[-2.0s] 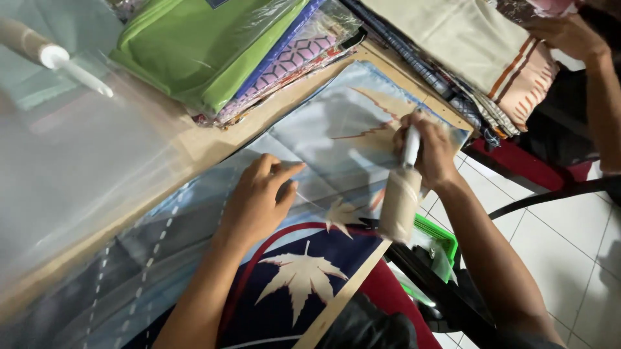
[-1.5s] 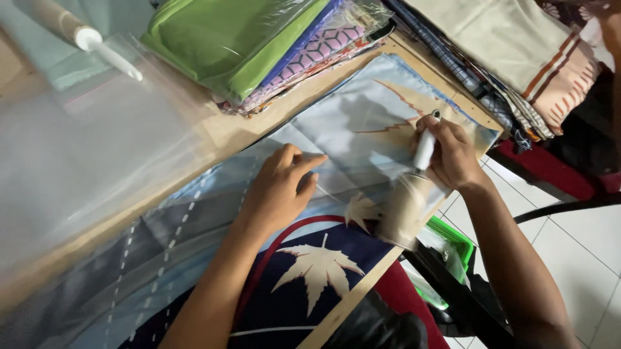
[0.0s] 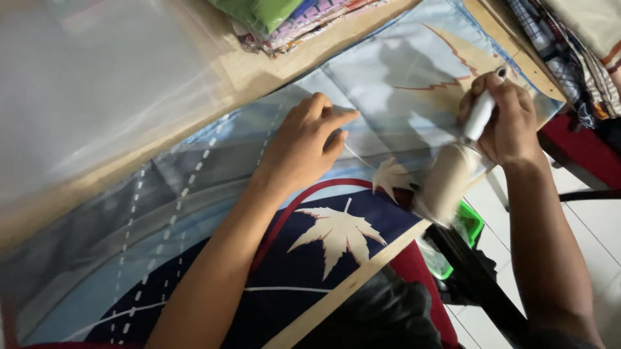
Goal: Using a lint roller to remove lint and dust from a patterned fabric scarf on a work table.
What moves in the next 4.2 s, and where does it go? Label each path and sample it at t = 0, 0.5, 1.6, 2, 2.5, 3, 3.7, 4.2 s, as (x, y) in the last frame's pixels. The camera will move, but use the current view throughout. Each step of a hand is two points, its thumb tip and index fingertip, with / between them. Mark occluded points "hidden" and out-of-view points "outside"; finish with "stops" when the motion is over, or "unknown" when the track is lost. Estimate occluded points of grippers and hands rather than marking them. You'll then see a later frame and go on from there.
beige lint roller with white handle: (454, 165) (463, 148) (431, 154) (471, 164) (433, 145) (445, 147) (433, 136) (472, 165)

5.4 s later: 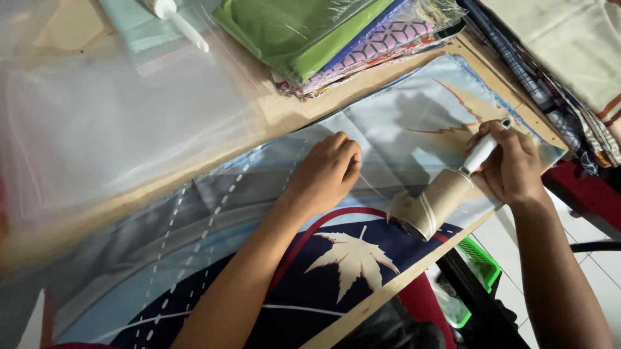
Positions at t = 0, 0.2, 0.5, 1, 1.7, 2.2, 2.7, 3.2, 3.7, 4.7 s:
beige lint roller with white handle: (450, 187) (445, 184) (443, 178) (458, 200) (472, 201) (452, 174) (472, 200) (440, 174) (473, 196) (425, 158)

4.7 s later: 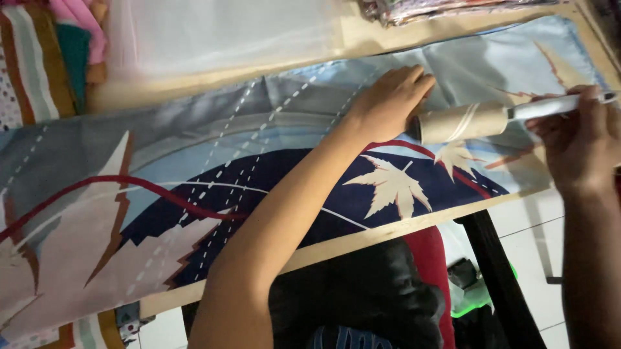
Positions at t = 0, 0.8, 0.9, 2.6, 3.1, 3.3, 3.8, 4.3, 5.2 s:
beige lint roller with white handle: (490, 118) (463, 144) (472, 167) (427, 162) (456, 203) (429, 173) (418, 178) (429, 189) (427, 193)
left hand: (411, 99)/(427, 90) (413, 93)/(424, 92) (412, 94)/(421, 93) (371, 87)/(376, 82) (375, 87)/(381, 83) (375, 90)/(383, 83) stops
right hand: (588, 93)/(571, 93) (542, 96)/(517, 111) (541, 99)/(516, 113) (501, 111)/(488, 119) (506, 121)/(485, 131) (509, 116)/(487, 123) (495, 120)/(476, 129) stops

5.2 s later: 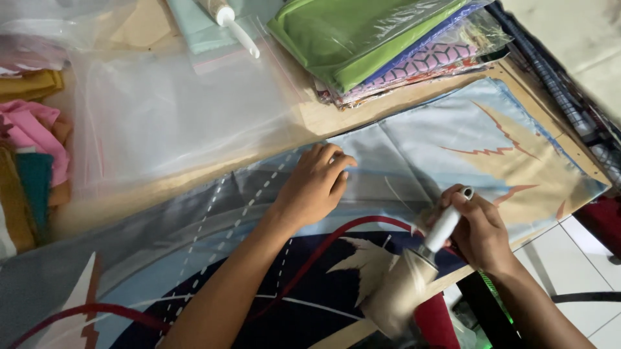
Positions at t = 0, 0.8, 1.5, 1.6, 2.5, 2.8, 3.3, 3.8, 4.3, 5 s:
beige lint roller with white handle: (412, 271) (425, 257) (414, 252) (406, 254) (424, 259) (435, 269) (403, 254) (409, 250) stops
right hand: (458, 196)/(447, 205) (470, 188)/(453, 195) (467, 190)/(451, 193) (461, 193)/(446, 199) (470, 189)/(453, 196) (468, 190)/(454, 199) (459, 193)/(444, 200) (462, 186)/(445, 192) stops

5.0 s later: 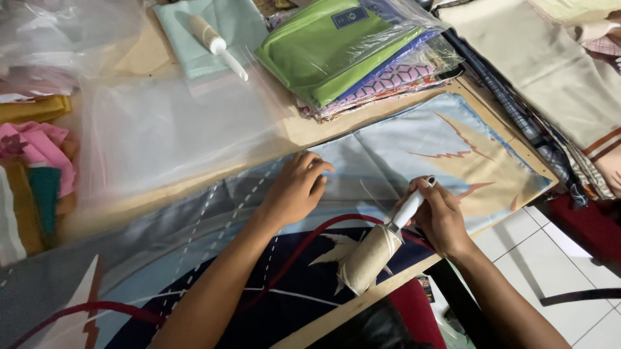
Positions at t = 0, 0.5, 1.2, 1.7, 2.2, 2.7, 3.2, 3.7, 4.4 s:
beige lint roller with white handle: (381, 242) (381, 244) (397, 253) (378, 233) (389, 259) (379, 246) (401, 253) (390, 231) (386, 231)
right hand: (422, 182)/(409, 189) (421, 183)/(409, 190) (426, 184)/(416, 190) (425, 186)/(414, 191) (420, 188)/(408, 195) (421, 182)/(408, 190) (429, 184)/(418, 191) (432, 179)/(419, 185) (434, 179)/(421, 187)

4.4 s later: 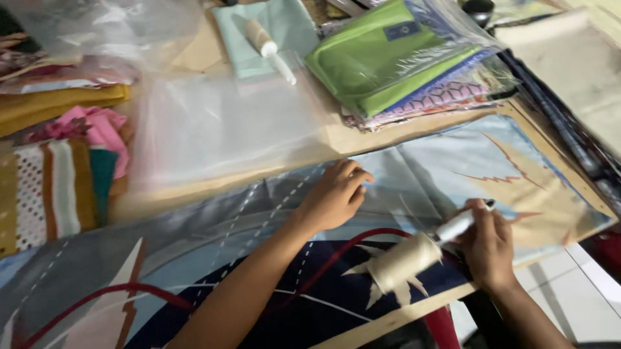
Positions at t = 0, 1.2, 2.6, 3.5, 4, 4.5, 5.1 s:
beige lint roller with white handle: (422, 251) (415, 263) (415, 257) (438, 276) (422, 254) (432, 278) (416, 249)

